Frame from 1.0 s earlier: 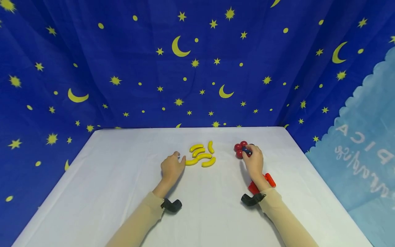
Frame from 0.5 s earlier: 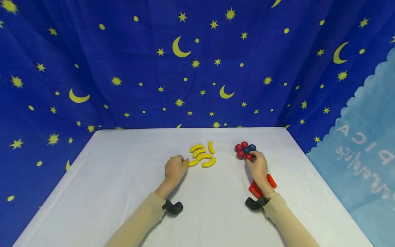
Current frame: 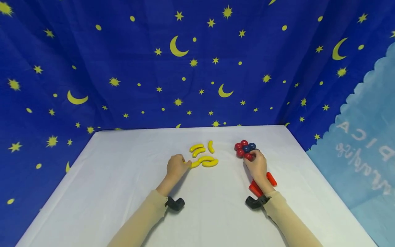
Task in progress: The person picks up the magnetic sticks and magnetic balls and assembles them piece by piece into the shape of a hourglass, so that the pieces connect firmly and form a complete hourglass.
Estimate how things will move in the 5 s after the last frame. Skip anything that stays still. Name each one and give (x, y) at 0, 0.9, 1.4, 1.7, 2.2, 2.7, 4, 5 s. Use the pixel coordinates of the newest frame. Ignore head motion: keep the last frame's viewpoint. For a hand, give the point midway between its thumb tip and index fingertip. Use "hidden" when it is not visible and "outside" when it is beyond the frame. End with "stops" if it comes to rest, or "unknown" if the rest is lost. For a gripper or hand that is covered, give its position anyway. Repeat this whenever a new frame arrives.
yellow curved magnetic stick: (194, 165) (192, 167) (192, 167) (193, 167) (187, 169) (188, 168) (183, 170) (182, 180)
yellow curved magnetic stick: (206, 158) (205, 179) (196, 178) (196, 178) (196, 178) (196, 178) (205, 163) (196, 164)
yellow curved magnetic stick: (210, 164) (215, 189) (214, 182) stops
red magnetic ball: (249, 156) (215, 161) (203, 161) (200, 164) (197, 164) (196, 162) (190, 163) (184, 167)
left hand: (186, 164) (193, 167) (194, 166) (194, 168) (187, 172) (187, 171) (184, 172) (186, 167)
right hand: (247, 156) (213, 160) (200, 159) (197, 161) (194, 160) (196, 160) (203, 163) (202, 157)

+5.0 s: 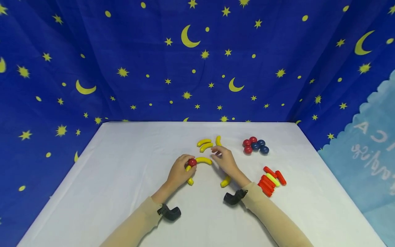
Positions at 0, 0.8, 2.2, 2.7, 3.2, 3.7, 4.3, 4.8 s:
yellow curved magnetic stick: (189, 176) (188, 179) (188, 180) (188, 180) (194, 182) (195, 183) (195, 181) (201, 183)
yellow curved magnetic stick: (204, 160) (198, 159) (197, 159) (195, 157) (196, 158) stops
yellow curved magnetic stick: (226, 182) (226, 182) (226, 182) (226, 182) (226, 182) (226, 182) (227, 177) (220, 163)
red magnetic ball: (192, 163) (187, 164) (186, 164) (185, 163) (186, 165) (190, 171) (189, 170) (191, 174)
red magnetic ball: (248, 150) (248, 149) (237, 150) (214, 158) (208, 158) (207, 160) (204, 157) (204, 157)
right hand: (210, 153) (245, 146) (234, 149) (211, 156) (205, 158) (217, 160) (224, 165) (215, 157)

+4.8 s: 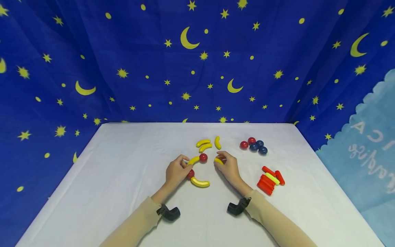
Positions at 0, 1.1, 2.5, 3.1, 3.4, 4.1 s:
yellow curved magnetic stick: (200, 183) (211, 188) (213, 189) (212, 187) (212, 187) (211, 182)
yellow curved magnetic stick: (193, 161) (194, 169) (189, 186) stops
yellow curved magnetic stick: (219, 162) (212, 161) (202, 164) (198, 164) (198, 162) (195, 161)
red magnetic ball: (191, 174) (198, 183) (199, 191) stops
red magnetic ball: (203, 158) (201, 162) (189, 168) (187, 168) (186, 165) (184, 164)
red magnetic ball: (244, 145) (244, 145) hidden (240, 148) (233, 149) (207, 162)
left hand: (189, 164) (198, 166) (194, 167) (193, 164) (193, 162) (190, 162)
right hand: (214, 157) (207, 159) (231, 143) (236, 146) (231, 148) (203, 161)

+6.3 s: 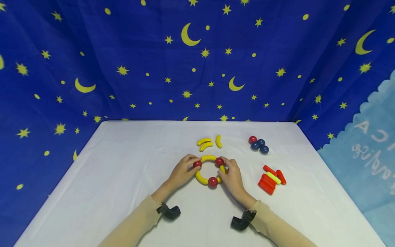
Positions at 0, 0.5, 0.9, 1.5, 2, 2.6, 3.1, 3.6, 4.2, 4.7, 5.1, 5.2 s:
yellow curved magnetic stick: (222, 172) (222, 172) (222, 174) (222, 174) (222, 174) (222, 174) (222, 174) (223, 174) (227, 169) (222, 165) stops
yellow curved magnetic stick: (201, 178) (200, 178) (200, 178) (200, 178) (200, 178) (200, 178) (200, 178) (201, 179) (214, 185) stops
yellow curved magnetic stick: (209, 158) (209, 158) (208, 158) (208, 158) (208, 158) (208, 158) (208, 158) (208, 158) (207, 162) (203, 163) stops
red magnetic ball: (212, 182) (212, 182) (212, 182) (212, 182) (212, 182) (212, 182) (212, 182) (214, 182) (227, 181) (226, 176) stops
red magnetic ball: (197, 165) (197, 164) (197, 164) (197, 164) (197, 164) (197, 164) (197, 164) (197, 167) (203, 175) stops
red magnetic ball: (220, 162) (219, 162) (219, 162) (219, 162) (219, 162) (219, 162) (219, 162) (219, 162) (218, 161) (211, 159) stops
red straight magnetic stick: (281, 177) (281, 177) (281, 177) (281, 175) (272, 163) (224, 154) (221, 155) (221, 155) (220, 154) (213, 152) stops
lime straight magnetic stick: (274, 178) (274, 178) (274, 178) (274, 178) (274, 178) (274, 178) (274, 178) (273, 177) (273, 177) (247, 167) (231, 170) (230, 170)
left hand: (200, 164) (200, 162) (198, 162) (198, 163) (198, 164) (198, 164) (197, 163) (198, 169) (204, 176) (203, 180) (201, 169) (201, 169)
right hand: (219, 164) (219, 164) (240, 159) (280, 172) (271, 161) (223, 153) (226, 156) (265, 170) (272, 176) (246, 166) (229, 170) (227, 172)

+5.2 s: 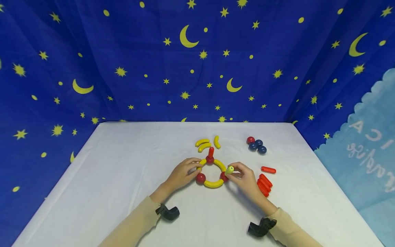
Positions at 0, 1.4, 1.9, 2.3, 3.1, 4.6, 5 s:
yellow curved magnetic stick: (220, 165) (209, 161) (209, 162) (208, 164) (207, 164) stops
yellow curved magnetic stick: (214, 185) (199, 179) (200, 181) (205, 185) (205, 185) (210, 184) (210, 185)
yellow curved magnetic stick: (202, 164) (220, 178) (222, 178) (224, 175) (222, 170) stops
red magnetic ball: (224, 176) (219, 165) (220, 166) (219, 164) (217, 164) (213, 160) (214, 161)
red magnetic ball: (201, 178) (208, 183) (212, 185) (218, 186) (218, 186) (223, 180) (224, 181)
red magnetic ball: (210, 160) (198, 164) (198, 167) (198, 171) (197, 172) (200, 175) (200, 175)
red straight magnetic stick: (211, 152) (199, 157) (199, 161) (199, 164) stops
lime straight magnetic stick: (229, 170) (223, 157) (222, 158) (221, 157) (219, 155) (216, 152) (216, 152)
red straight magnetic stick: (268, 169) (268, 169) (267, 169) (264, 163) (219, 180) (226, 174) (227, 174)
right hand: (226, 172) (220, 159) (264, 166) (263, 164) (216, 181) (251, 147) (262, 148)

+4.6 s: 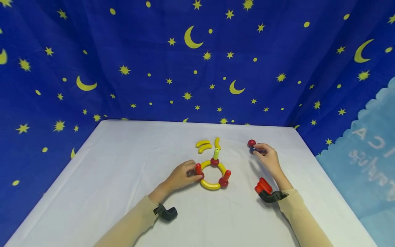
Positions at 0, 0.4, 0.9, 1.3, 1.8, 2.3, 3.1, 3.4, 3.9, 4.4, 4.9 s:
yellow curved magnetic stick: (206, 164) (205, 164) (206, 164) (206, 164) (206, 164) (207, 163) (204, 165) (204, 171) (205, 182) (204, 185) (203, 186)
yellow curved magnetic stick: (210, 186) (210, 187) (210, 186) (210, 186) (210, 186) (211, 186) (216, 186) (223, 183) (226, 180) (225, 182) (223, 183)
yellow curved magnetic stick: (223, 169) (223, 169) (223, 169) (223, 169) (222, 168) hidden hidden (211, 162) (209, 163) (209, 164) hidden
red magnetic ball: (214, 162) (215, 162) (215, 162) (215, 162) (215, 162) (215, 163) (210, 161) (204, 164) (202, 169) hidden hidden
red magnetic ball: (200, 176) (200, 176) (200, 176) (201, 176) (201, 175) (201, 176) (203, 181) (211, 185) (218, 186) (217, 188) (214, 189)
red straight magnetic stick: (198, 168) (199, 168) (199, 168) (199, 168) (199, 168) (203, 168) (209, 172) (214, 173) (218, 174) (217, 176) (214, 177)
lime straight magnetic stick: (217, 154) (217, 154) (217, 154) (217, 153) (216, 153) (217, 154) (212, 153) (204, 155) (201, 162) (204, 165) (204, 167)
red straight magnetic stick: (226, 176) (227, 176) (227, 175) (227, 175) (226, 175) (224, 174) (222, 171) (224, 166) (224, 165) (223, 166) (220, 167)
blue magnetic ball: hidden (263, 153) (262, 153) (236, 163) (229, 168) (223, 165) (216, 162) (218, 161) (218, 161) (216, 163) (213, 164)
left hand: (200, 176) (199, 176) (199, 175) (200, 175) (199, 174) (200, 172) (205, 175) (210, 179) (201, 167) (204, 166) (206, 167)
right hand: (253, 149) (263, 151) (259, 152) (233, 162) (224, 170) (222, 175) (220, 172) (222, 166) (219, 163) (218, 165) (217, 166)

